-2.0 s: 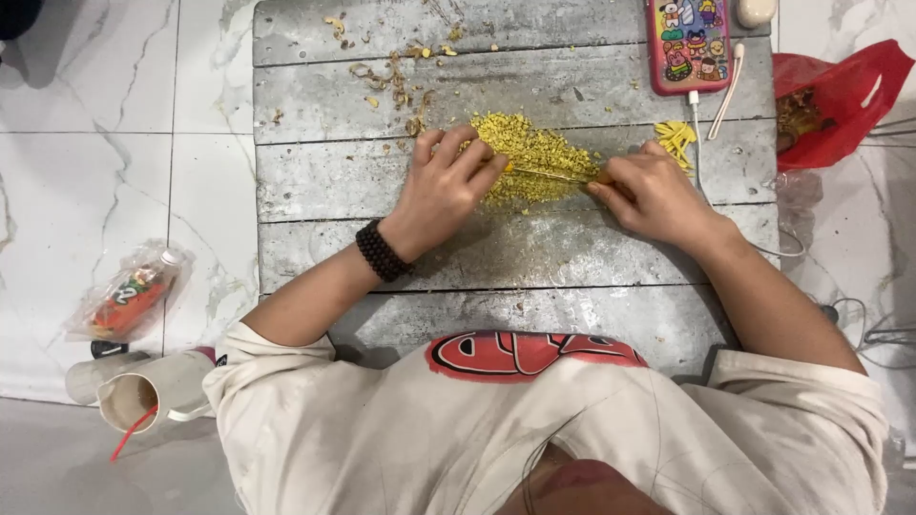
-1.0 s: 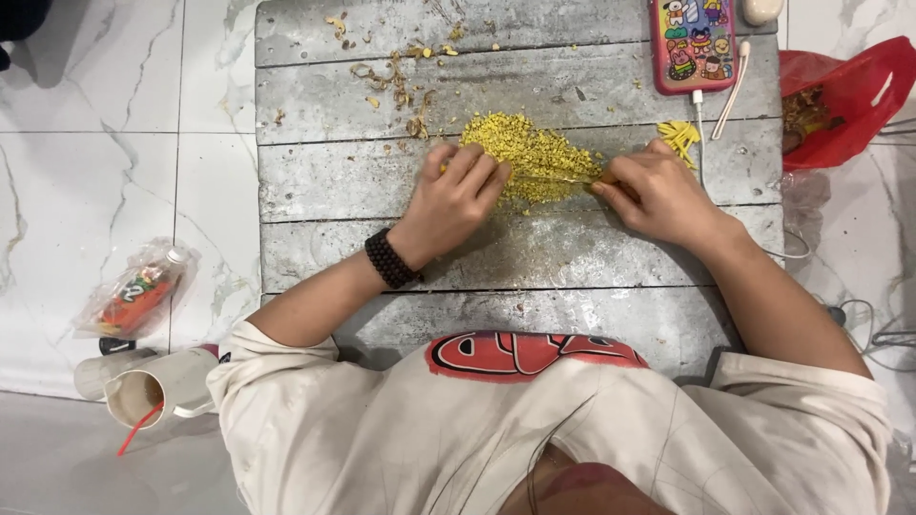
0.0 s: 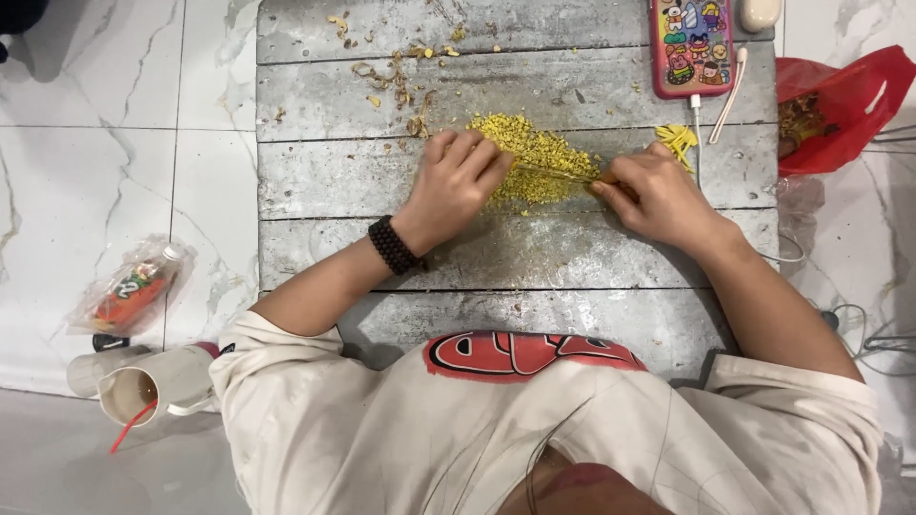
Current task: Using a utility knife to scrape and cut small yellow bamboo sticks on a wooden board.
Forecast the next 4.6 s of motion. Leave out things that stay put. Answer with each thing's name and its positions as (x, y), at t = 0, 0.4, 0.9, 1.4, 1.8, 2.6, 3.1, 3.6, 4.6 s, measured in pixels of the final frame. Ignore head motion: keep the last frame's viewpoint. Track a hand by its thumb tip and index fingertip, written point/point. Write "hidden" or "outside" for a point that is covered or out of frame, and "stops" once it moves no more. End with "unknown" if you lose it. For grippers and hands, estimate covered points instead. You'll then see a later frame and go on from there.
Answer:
yellow-handled knife: (522, 166) (525, 163) (522, 161) (529, 140) (532, 143) (534, 132) (527, 133) (529, 131) (524, 148)
left hand: (500, 162)/(506, 161) (500, 155)/(504, 157) (497, 152)/(507, 152) (508, 144)/(522, 126) (513, 146)/(533, 125) (521, 137)/(522, 123) (512, 138)/(528, 120) (522, 132)/(534, 120) (507, 138)/(518, 141)

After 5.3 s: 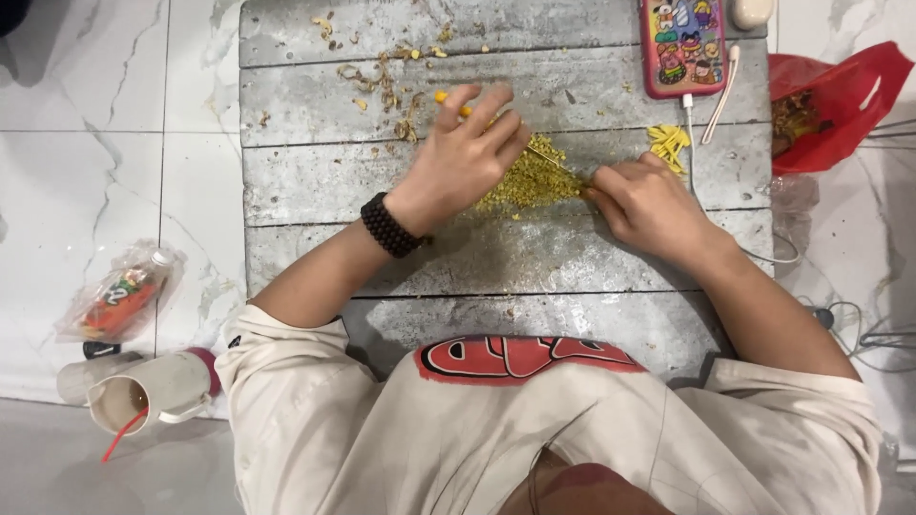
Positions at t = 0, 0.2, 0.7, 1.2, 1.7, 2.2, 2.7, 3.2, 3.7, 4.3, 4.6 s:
yellow-handled knife: (515, 142) (512, 151) (512, 159) (511, 159) (513, 147) (512, 149) (507, 151) (508, 152) (505, 163) (507, 159) (508, 154)
left hand: (502, 148)/(523, 127) (492, 163)/(510, 141) (494, 152)/(505, 154) (501, 165)/(506, 151) (495, 160)/(511, 144) (499, 160)/(515, 137) (500, 155)/(504, 139) (499, 157)/(507, 144) (491, 155)/(500, 157) stops

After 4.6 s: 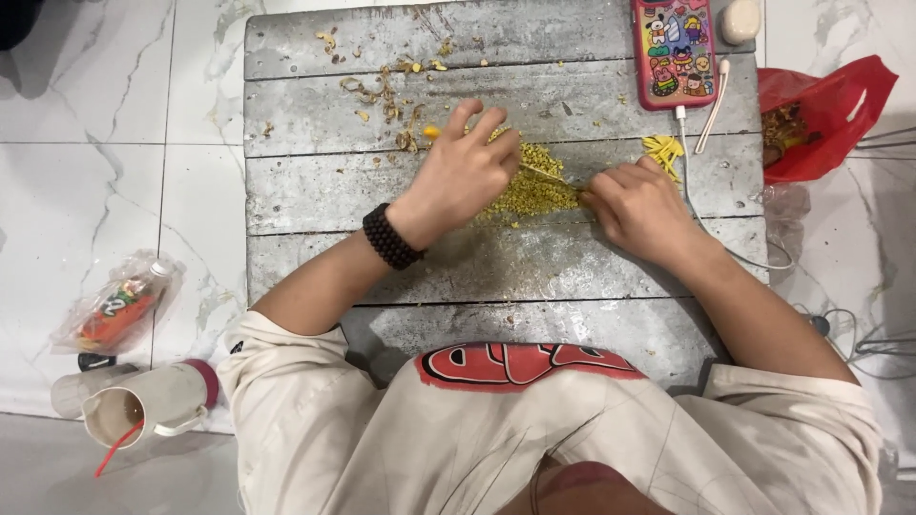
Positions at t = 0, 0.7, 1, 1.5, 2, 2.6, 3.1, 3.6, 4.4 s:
yellow-handled knife: (508, 162) (509, 164) (512, 157) (513, 155) (517, 146) (518, 137) (526, 125) (534, 120) (534, 122)
left hand: (499, 159)/(506, 163) (498, 178)/(507, 159) (500, 167)/(511, 150) (505, 162)/(515, 145) (512, 152)/(527, 136) (520, 150)/(529, 134) (529, 140)/(538, 127) (539, 136)/(546, 121) (536, 137)/(546, 124)

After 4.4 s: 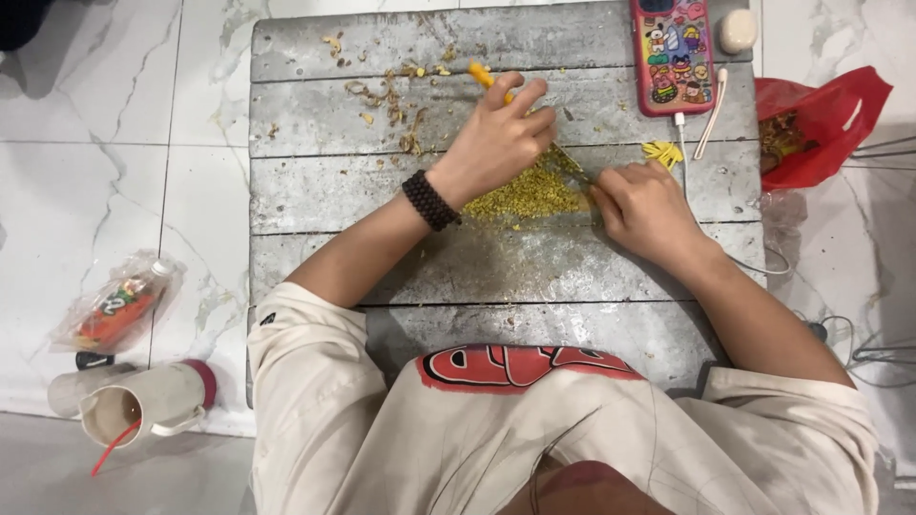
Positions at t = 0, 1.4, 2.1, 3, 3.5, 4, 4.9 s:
yellow-handled knife: (535, 127) (532, 131) (537, 131) (528, 137) (522, 150) (515, 156) (513, 164)
left hand: (537, 142)/(547, 129) (542, 146)/(545, 134) (547, 150)/(548, 136) (542, 160)/(544, 138) (528, 168)/(536, 145) (518, 169)/(527, 154) (519, 162)/(521, 165)
right hand: (595, 193)/(601, 195) (594, 194)/(606, 202) (600, 189)/(611, 198) (589, 190)/(600, 204) (584, 199)/(598, 211) (599, 201)/(593, 212) (595, 203)/(596, 205)

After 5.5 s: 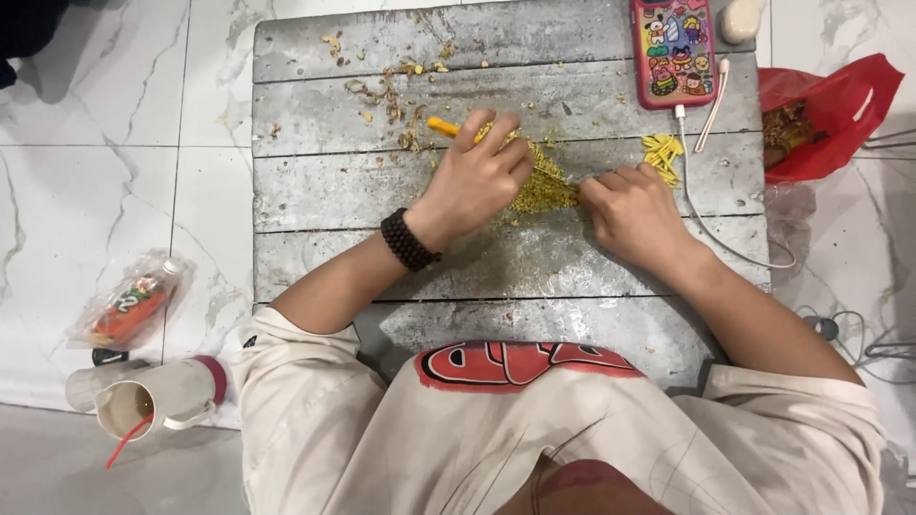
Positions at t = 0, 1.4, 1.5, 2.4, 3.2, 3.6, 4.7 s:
yellow-handled knife: (510, 156) (474, 204) (475, 204) (460, 212) (456, 182) (465, 165) (494, 193)
pile of chopped yellow bits: (540, 180) (540, 180) (540, 180) (489, 171) (492, 167) (494, 167) (500, 169)
left hand: (523, 159)/(521, 164) (438, 250)/(458, 210) (439, 259)/(457, 214) (436, 264)/(448, 220) (434, 229)/(446, 191) (437, 213)/(453, 175) (442, 212)/(456, 202)
right hand: (593, 202)/(594, 207) (522, 142)/(519, 132) (521, 144)/(515, 133) (516, 151)/(503, 146) (506, 129)/(505, 122) (523, 104)/(521, 95) (570, 169)/(581, 168)

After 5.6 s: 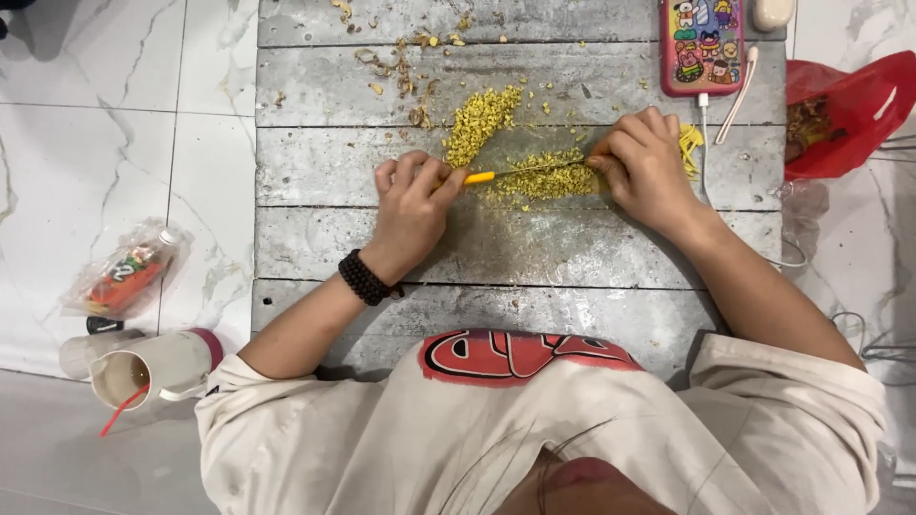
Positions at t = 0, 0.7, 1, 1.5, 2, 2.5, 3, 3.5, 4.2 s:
left hand: (458, 183)/(462, 177) (451, 182)/(467, 167) (459, 184)/(471, 176) (454, 192)/(466, 178) (461, 186)/(465, 171) (456, 168)/(474, 159) (473, 180)/(481, 166) (459, 187)/(481, 171) (469, 169)/(477, 153)
right hand: (585, 157)/(599, 159) (594, 131)/(592, 122) (560, 90)/(568, 39) (560, 85)/(568, 36) (565, 84)/(575, 37) (572, 87)/(577, 44) (573, 90)/(577, 45) (576, 88)/(575, 47) (574, 89)/(575, 53)

